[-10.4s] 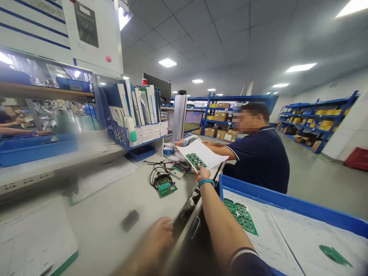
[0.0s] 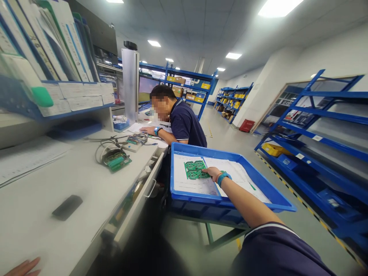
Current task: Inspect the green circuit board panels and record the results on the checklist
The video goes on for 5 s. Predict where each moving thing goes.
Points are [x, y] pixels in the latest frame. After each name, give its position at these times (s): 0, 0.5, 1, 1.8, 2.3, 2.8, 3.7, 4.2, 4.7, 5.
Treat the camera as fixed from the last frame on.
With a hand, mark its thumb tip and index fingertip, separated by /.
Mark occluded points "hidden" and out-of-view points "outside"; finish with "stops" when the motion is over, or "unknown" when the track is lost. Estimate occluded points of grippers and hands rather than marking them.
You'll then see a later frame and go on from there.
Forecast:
black power adapter: [67, 207] [67, 207] [67, 207] outside hidden outside hidden outside outside outside

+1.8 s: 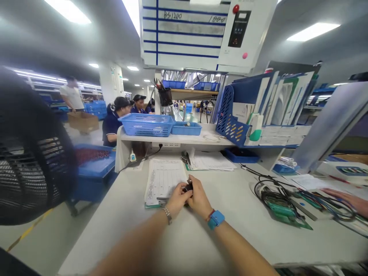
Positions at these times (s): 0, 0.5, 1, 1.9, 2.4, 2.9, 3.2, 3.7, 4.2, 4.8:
black power adapter: [188, 186] [164, 173] [162, 178] stops
left hand: [192, 190]/[189, 186] [167, 172]/[165, 171] [165, 180]/[162, 176] [166, 181]/[163, 176] [167, 181]/[163, 179] [167, 179]/[163, 175] [168, 181]/[163, 174] [144, 174]/[142, 170] [142, 173]/[139, 170] [145, 175]/[143, 170]
right hand: [187, 194]/[188, 176] [196, 180]/[196, 178] [194, 181]/[194, 178] [196, 183]/[195, 179] [195, 182]/[195, 178] [194, 181]/[194, 179] stops

